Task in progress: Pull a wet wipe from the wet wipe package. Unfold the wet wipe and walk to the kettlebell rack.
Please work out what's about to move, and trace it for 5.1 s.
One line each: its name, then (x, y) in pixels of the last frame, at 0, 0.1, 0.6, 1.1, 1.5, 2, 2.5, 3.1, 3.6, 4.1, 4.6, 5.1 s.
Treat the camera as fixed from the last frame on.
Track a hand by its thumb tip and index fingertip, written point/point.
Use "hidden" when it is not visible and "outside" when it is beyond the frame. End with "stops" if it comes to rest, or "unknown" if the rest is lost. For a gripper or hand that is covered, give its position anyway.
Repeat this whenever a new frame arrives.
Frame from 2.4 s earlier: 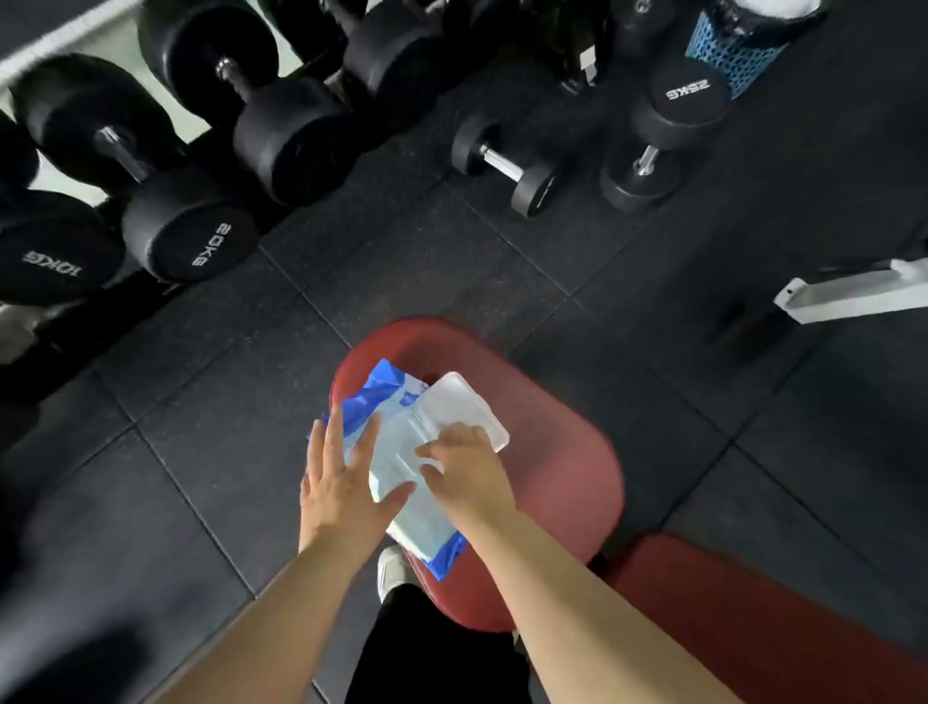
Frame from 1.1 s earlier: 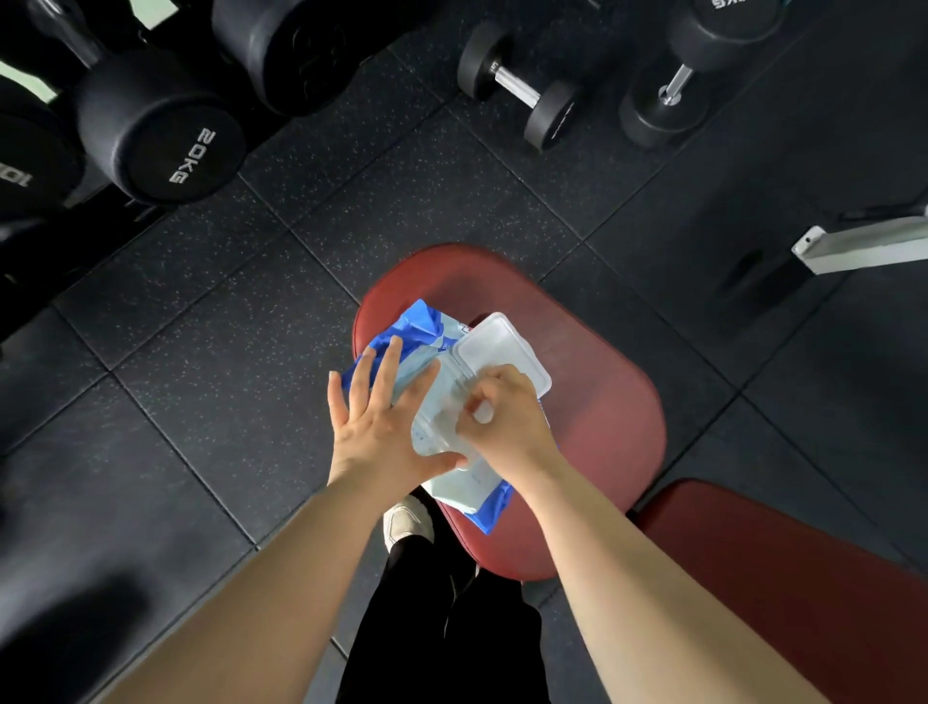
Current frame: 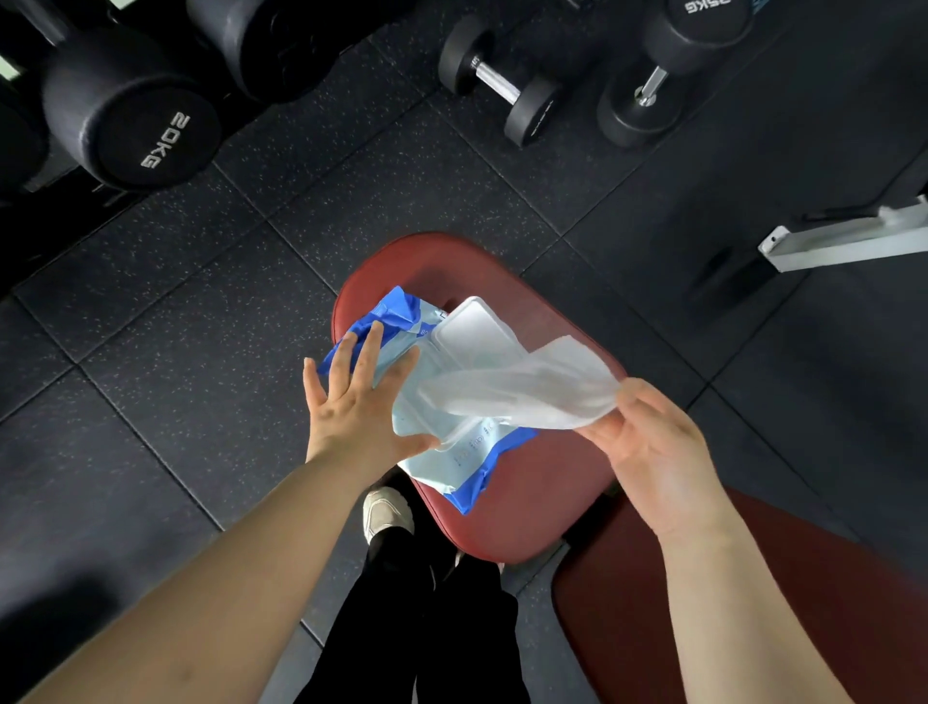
white wet wipe: (529, 389) (544, 395) (633, 445) outside hidden hidden hidden hidden hidden hidden hidden hidden
left hand: (440, 428)/(413, 335) (440, 429)/(412, 336) (467, 372)/(434, 290) outside unknown
right hand: (614, 398)/(581, 400) (659, 403)/(635, 393) (677, 373)/(701, 410) outside unknown

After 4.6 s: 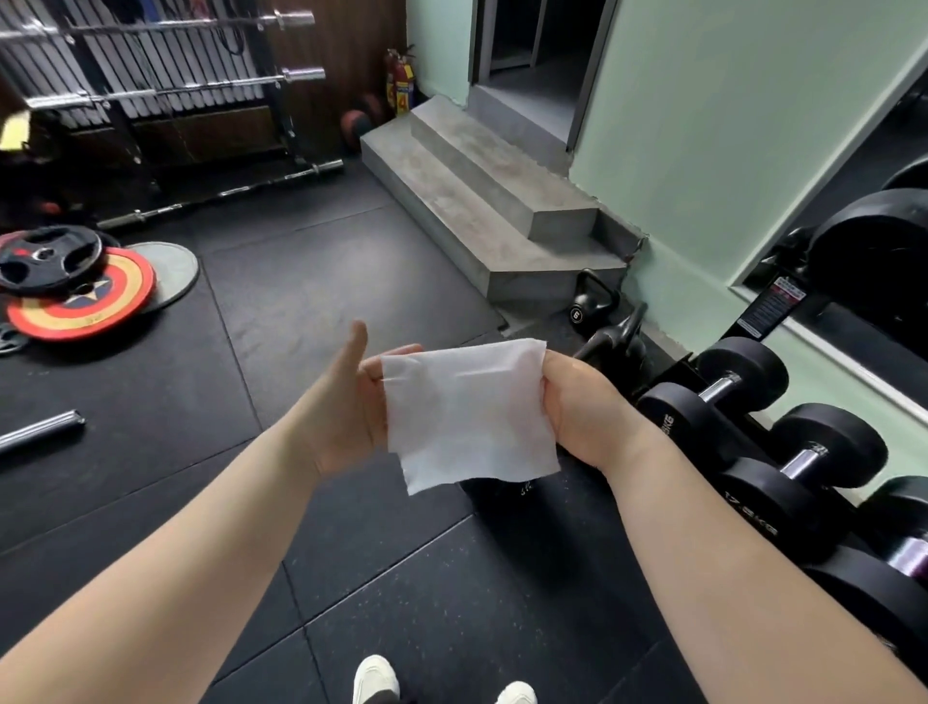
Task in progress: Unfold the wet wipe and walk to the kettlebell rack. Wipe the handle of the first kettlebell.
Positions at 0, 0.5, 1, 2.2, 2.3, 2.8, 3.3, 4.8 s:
white wet wipe: (470, 414) (441, 407) (455, 399) (488, 248) (492, 234) (496, 242) (502, 273) (519, 409)
left hand: (382, 325)/(435, 355) (402, 365)/(410, 384) (427, 380)/(444, 382) (519, 244)/(508, 243) (519, 225)/(505, 229) (501, 227)/(500, 228) (494, 245)/(509, 258) (479, 448)/(489, 434)
right hand: (515, 354)/(490, 365) (494, 378)/(505, 384) (499, 379)/(493, 377) (583, 265)/(565, 266) (558, 283)/(528, 295) (511, 240)/(516, 243) (523, 287)/(519, 264) (514, 411)/(512, 406)

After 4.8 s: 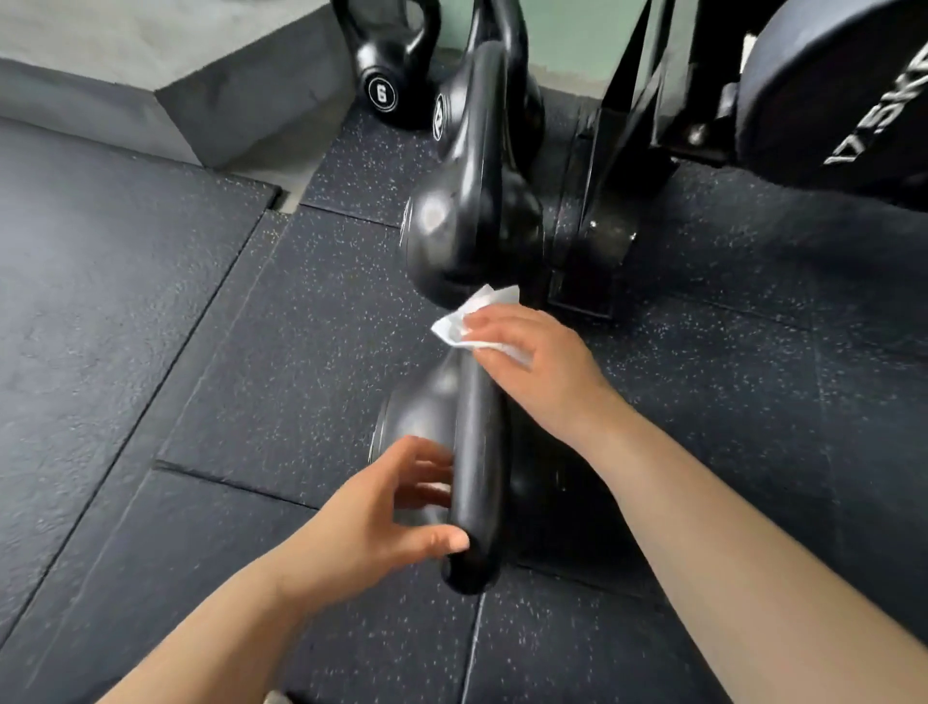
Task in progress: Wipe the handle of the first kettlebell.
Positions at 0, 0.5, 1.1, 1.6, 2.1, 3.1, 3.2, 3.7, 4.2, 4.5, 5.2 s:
white wet wipe: (478, 322) (473, 381) (483, 410) (482, 466) (495, 452) (518, 374) (519, 460) (521, 431) (367, 329) (365, 343) (453, 428)
left hand: (482, 549)/(466, 470) (468, 536)/(460, 474) (467, 536)/(470, 457) (463, 536)/(476, 444) (466, 543)/(479, 445) (472, 537)/(473, 410) (464, 542)/(478, 410) (464, 541)/(474, 390) (374, 348)/(363, 356) (364, 345)/(371, 346) (455, 408)/(456, 397)
right hand: (472, 340)/(453, 328) (457, 408)/(439, 395) (452, 418)/(438, 413) (451, 499)/(434, 471) (463, 467)/(449, 464) (500, 345)/(496, 363) (497, 425)/(496, 438) (499, 394)/(493, 406) (507, 314)/(484, 277) (480, 368)/(481, 311) (480, 370)/(477, 311)

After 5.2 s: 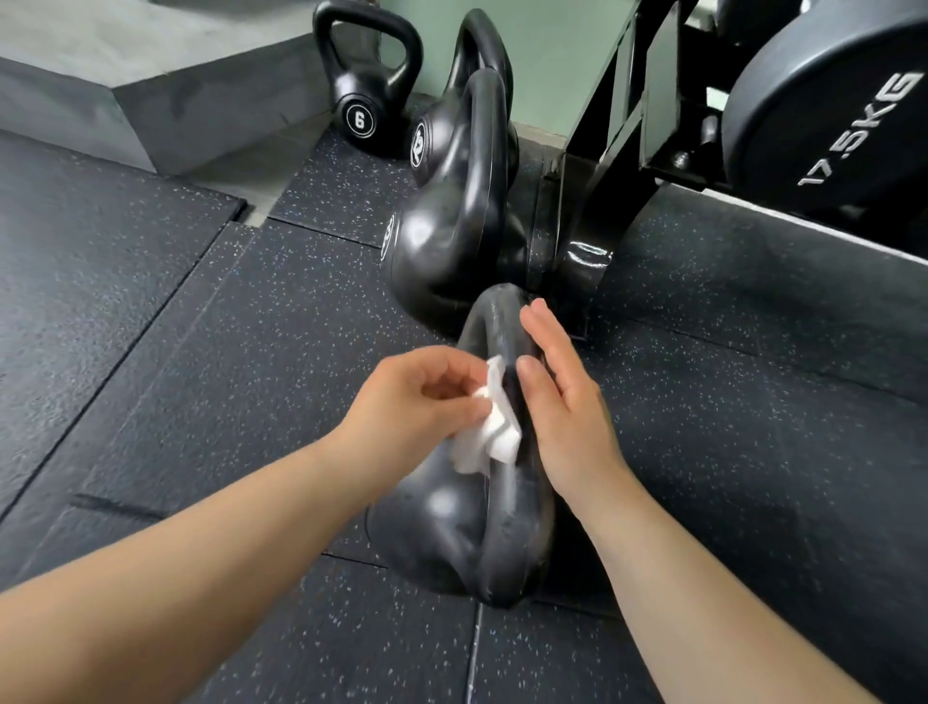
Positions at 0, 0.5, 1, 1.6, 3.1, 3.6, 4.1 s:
white wet wipe: (490, 418) (493, 412) (490, 430) (478, 422) (485, 389) (480, 403) (454, 440)
left hand: (489, 398)/(497, 382) (529, 422)/(516, 420) (518, 421)/(507, 421) (481, 404)/(496, 406) (495, 364)/(517, 344) (493, 375)/(513, 359) (453, 414)/(478, 412)

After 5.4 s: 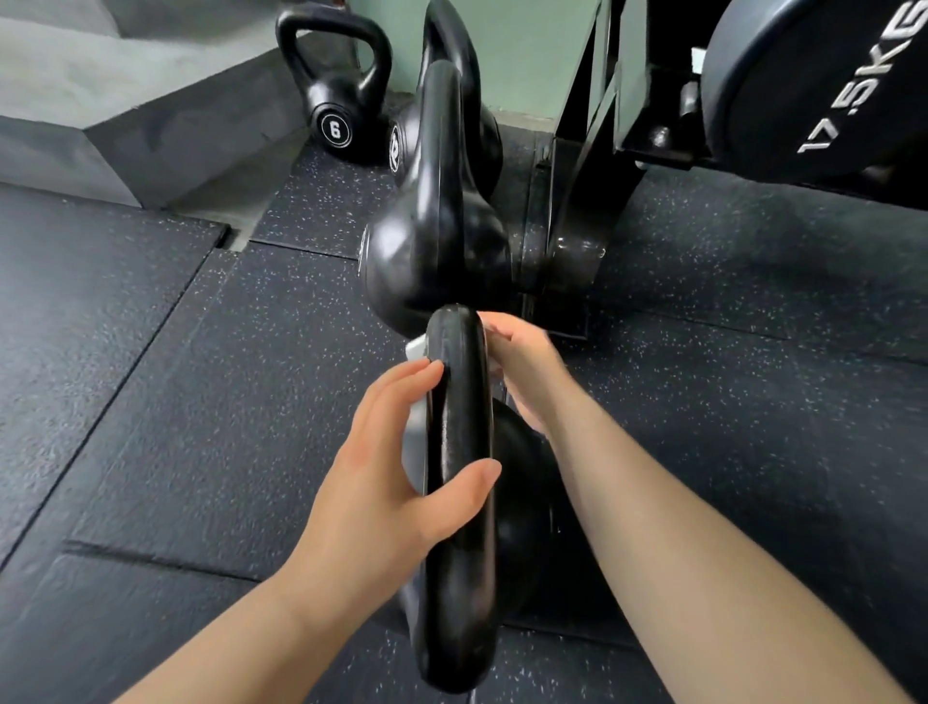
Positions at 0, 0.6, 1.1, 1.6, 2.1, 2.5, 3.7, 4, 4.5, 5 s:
white wet wipe: (419, 348) (435, 311) (434, 295) (464, 296) (425, 321) (379, 424) (405, 619) (336, 611) (633, 579) (494, 578)
left hand: (497, 481)/(465, 372) (492, 480)/(467, 382) (403, 325)/(417, 303) (428, 300)/(443, 272) (424, 342)/(409, 342) (367, 421)/(381, 426) (428, 621)/(431, 649) (349, 621)/(334, 586) outside/(436, 565) outside/(470, 605)
right hand: (462, 330)/(442, 333) (464, 299)/(431, 313) (432, 309)/(459, 242) (421, 361)/(442, 289) (421, 350)/(449, 283) (422, 348)/(454, 286) (429, 347)/(468, 288) (330, 442)/(361, 363) (641, 545)/(634, 562) (510, 586)/(466, 571)

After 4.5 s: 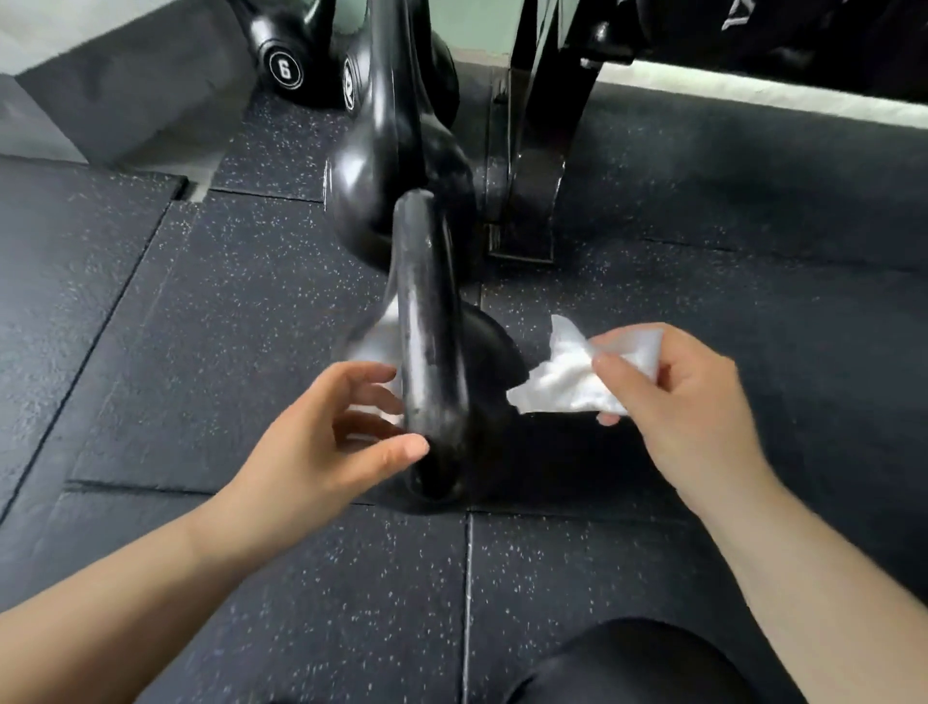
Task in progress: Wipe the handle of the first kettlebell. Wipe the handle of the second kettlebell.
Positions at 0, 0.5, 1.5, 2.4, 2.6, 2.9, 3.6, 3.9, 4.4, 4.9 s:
white wet wipe: (580, 373) (473, 431) (527, 371) hidden hidden hidden outside outside outside (368, 21)
left hand: (443, 477)/(415, 376) (459, 478)/(446, 399) (412, 410)/(420, 373) unknown
right hand: (587, 352)/(578, 351) (487, 436)/(448, 428) (544, 418)/(530, 373) unknown

